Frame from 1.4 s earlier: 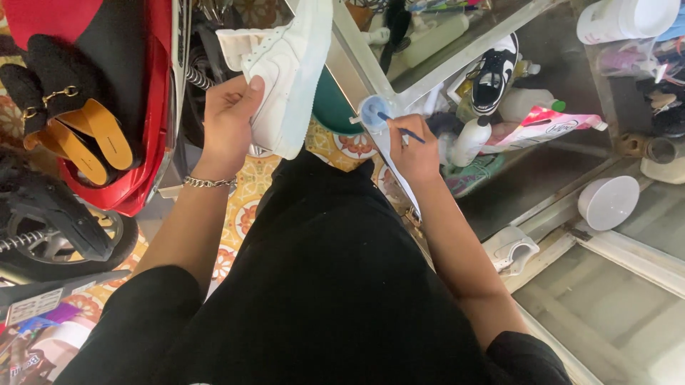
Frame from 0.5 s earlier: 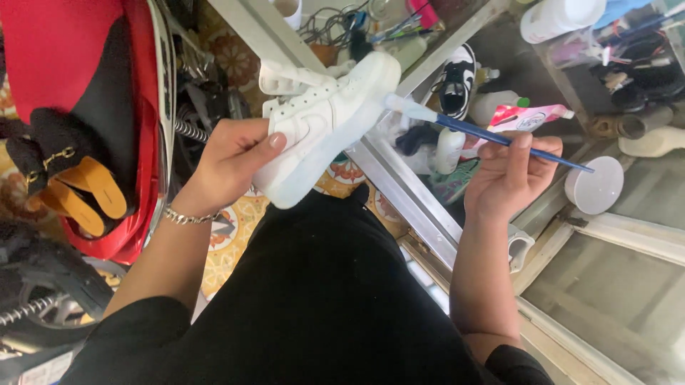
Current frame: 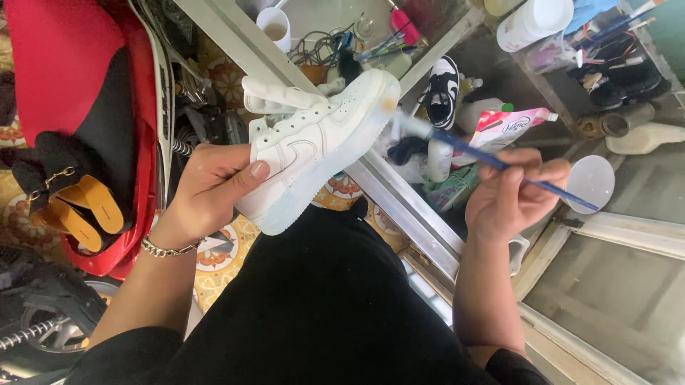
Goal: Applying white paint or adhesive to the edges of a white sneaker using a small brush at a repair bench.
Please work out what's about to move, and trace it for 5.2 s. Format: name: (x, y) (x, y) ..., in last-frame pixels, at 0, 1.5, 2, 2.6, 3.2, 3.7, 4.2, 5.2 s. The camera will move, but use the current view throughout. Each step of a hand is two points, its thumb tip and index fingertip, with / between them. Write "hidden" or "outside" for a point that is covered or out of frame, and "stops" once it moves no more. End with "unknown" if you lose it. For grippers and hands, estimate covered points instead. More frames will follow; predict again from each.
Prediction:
white sneaker: (314, 148) (328, 167) (327, 159) (321, 128) (309, 122) (300, 118) (295, 119) (229, 146)
blue-handled paintbrush: (482, 156) (503, 142) (492, 168) (449, 178) (440, 192) (435, 200) (435, 172) (358, 144)
left hand: (265, 165)/(238, 188) (276, 191)/(244, 211) (274, 172)/(245, 200) (280, 135)/(274, 170) (285, 118)/(271, 156) (281, 116)/(264, 155) (277, 114)/(265, 151) (245, 162)/(237, 138)
right hand: (515, 170)/(529, 177) (543, 158)/(555, 169) (530, 180)/(548, 194) (489, 189)/(505, 194) (466, 199)/(488, 202) (452, 208)/(475, 211) (454, 168)/(473, 180) (352, 138)/(351, 142)

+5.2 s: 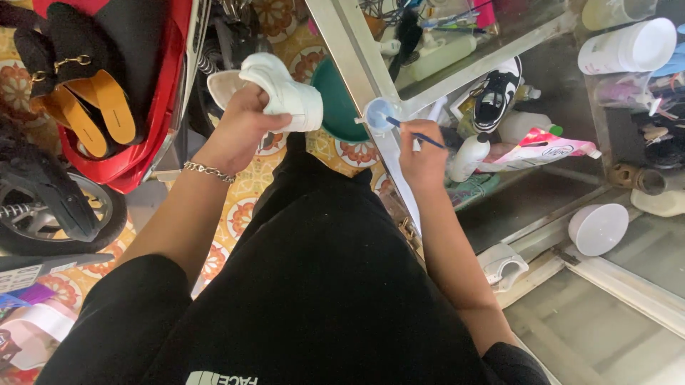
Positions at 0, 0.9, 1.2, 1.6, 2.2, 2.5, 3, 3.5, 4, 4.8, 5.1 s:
white sneaker: (280, 94) (332, 100) (354, 120) (353, 133) (367, 150) (370, 153) (378, 141) (376, 144) (377, 146) (366, 126) (347, 104)
blue-handled paintbrush: (411, 132) (469, 154) (480, 150) (488, 179) (491, 208) (500, 196) (523, 186) (523, 192) (519, 204) (505, 213) (511, 173)
left hand: (295, 118)/(289, 86) (328, 112)/(323, 122) (347, 127)/(342, 140) (347, 125)/(347, 133) (360, 130)/(334, 163) (368, 134)/(372, 146) (370, 168)/(378, 120) (372, 168)/(376, 120) (370, 172)/(375, 126) (363, 145)/(363, 107) (343, 123)/(341, 82)
right hand: (407, 123)/(406, 127) (508, 153)/(511, 161) (519, 156)/(524, 161) (521, 189)/(536, 196) (517, 223)/(534, 227) (535, 215)/(547, 224) (564, 212)/(573, 222) (563, 215)/(573, 226) (561, 225)/(572, 233) (523, 236)/(544, 250) (551, 183)/(562, 216)

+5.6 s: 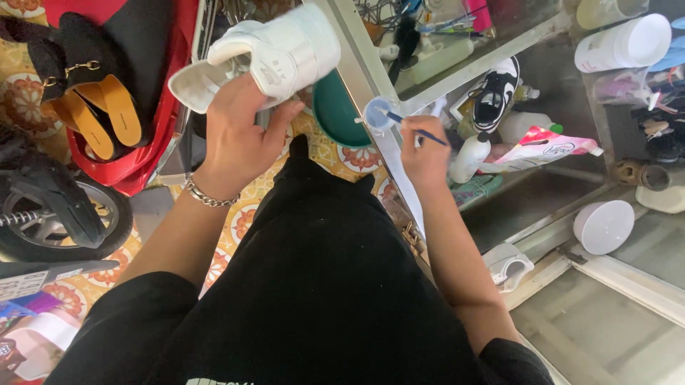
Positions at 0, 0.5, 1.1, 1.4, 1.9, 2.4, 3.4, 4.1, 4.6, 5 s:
white sneaker: (273, 56) (291, 41) (374, 78) (394, 98) (399, 106) (402, 111) (412, 114) (406, 114) (398, 108) (396, 100)
blue-handled paintbrush: (412, 128) (442, 123) (517, 146) (544, 144) (515, 187) (542, 183) (535, 204) (527, 201) (521, 187) (515, 179)
left hand: (296, 99)/(288, 78) (279, 56)/(268, 25) (391, 11)/(361, 32) (422, 37)/(381, 51) (426, 49)/(391, 67) (428, 56)/(386, 62) (443, 61)/(434, 79) (432, 59)/(392, 79) (419, 42)/(380, 56) (416, 28)/(374, 48)
right hand: (407, 124)/(406, 124) (443, 114)/(450, 121) (550, 170)/(560, 177) (577, 184)/(588, 201) (551, 211)/(566, 228) (576, 207)/(588, 232) (570, 240)/(585, 249) (559, 222)/(574, 244) (550, 205)/(565, 228) (549, 203)/(563, 215)

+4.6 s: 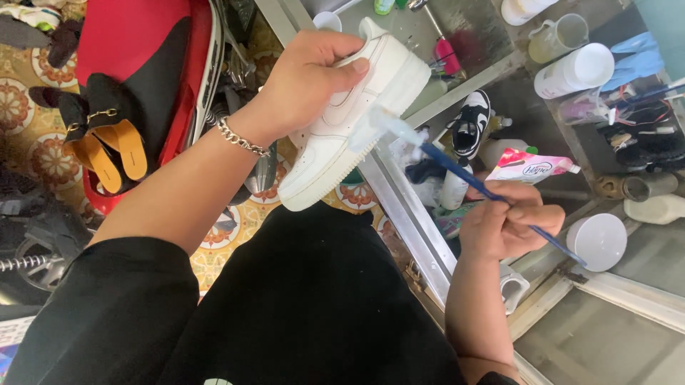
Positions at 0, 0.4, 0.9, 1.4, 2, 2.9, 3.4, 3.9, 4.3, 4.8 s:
white sneaker: (353, 118) (352, 112) (344, 107) (325, 90) (247, 81) (338, 97) (365, 110) (370, 116) (371, 124) (369, 122)
blue-handled paintbrush: (473, 182) (467, 176) (443, 201) (484, 137) (374, 152) (454, 165) (464, 204) (482, 196) (488, 184) (480, 191)
left hand: (364, 65)/(331, 75) (360, 55)/(326, 70) (352, 48)/(324, 68) (322, 36)/(325, 54) (251, 98)/(243, 95) (326, 56)/(319, 68) (358, 62)/(351, 74) (364, 69)/(353, 79) (369, 80)/(360, 85) (368, 83)/(352, 95)
right hand: (500, 196)/(516, 215) (498, 194)/(514, 205) (471, 216)/(487, 219) (516, 166)/(522, 175) (366, 152)/(369, 152) (488, 170)/(496, 174) (498, 209)/(513, 216) (519, 206)/(533, 219) (523, 197)/(536, 208) (519, 198)/(530, 204)

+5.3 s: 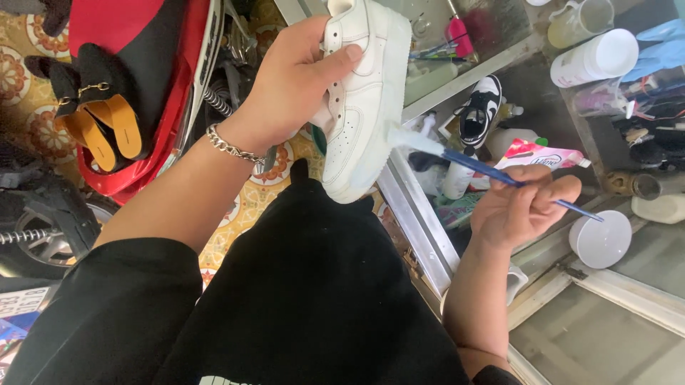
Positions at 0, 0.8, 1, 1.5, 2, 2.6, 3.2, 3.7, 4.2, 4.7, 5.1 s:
white sneaker: (366, 102) (355, 100) (348, 98) (339, 96) (321, 86) (239, 91) (313, 114) (341, 137) (340, 141) stops
blue-handled paintbrush: (488, 171) (481, 156) (473, 181) (467, 178) (472, 146) (386, 135) (471, 146) (485, 170) (495, 190) (491, 183) (491, 181)
left hand: (355, 47)/(358, 55) (346, 52)/(350, 62) (337, 45)/(341, 54) (324, 47)/(326, 58) (305, 40)/(310, 52) (247, 90)/(238, 93) (287, 93)/(282, 110) (328, 108)/(323, 123) (323, 117)/(310, 139) (319, 114)/(310, 137) (320, 117)/(320, 132)
right hand: (529, 184)/(541, 197) (517, 168)/(528, 178) (508, 187)/(525, 198) (498, 192)/(517, 197) (499, 153)/(511, 164) (378, 131)/(380, 134) (503, 152)/(510, 161) (524, 179)/(540, 188) (530, 198)/(549, 198) (526, 189)/(545, 187) (526, 185)/(540, 189)

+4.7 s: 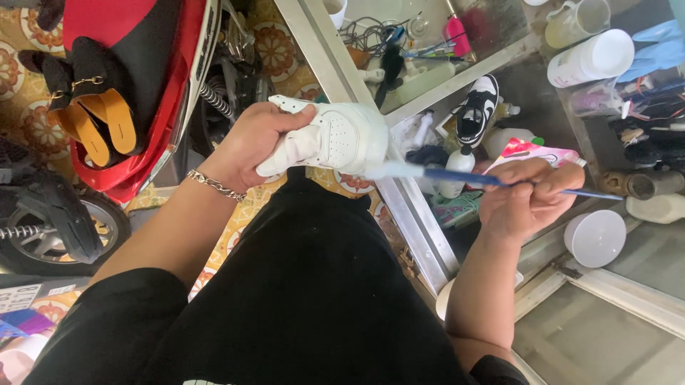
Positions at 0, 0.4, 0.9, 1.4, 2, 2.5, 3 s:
white sneaker: (332, 137) (333, 139) (339, 143) (340, 151) (340, 150) (286, 22) outside
blue-handled paintbrush: (487, 181) (487, 179) (505, 185) (505, 180) (493, 174) (477, 85) (482, 110)
left hand: (315, 111)/(306, 133) (316, 113)/(316, 129) (319, 120)/(322, 129) (322, 129)/(328, 137) (320, 129)/(331, 136) (255, 7)/(270, 20) outside
right hand: (521, 187)/(540, 185) (521, 183)/(535, 187) (537, 200)/(561, 204) (536, 192)/(558, 196) (531, 179)/(545, 178) (506, 96)/(508, 104) (497, 119)/(497, 122)

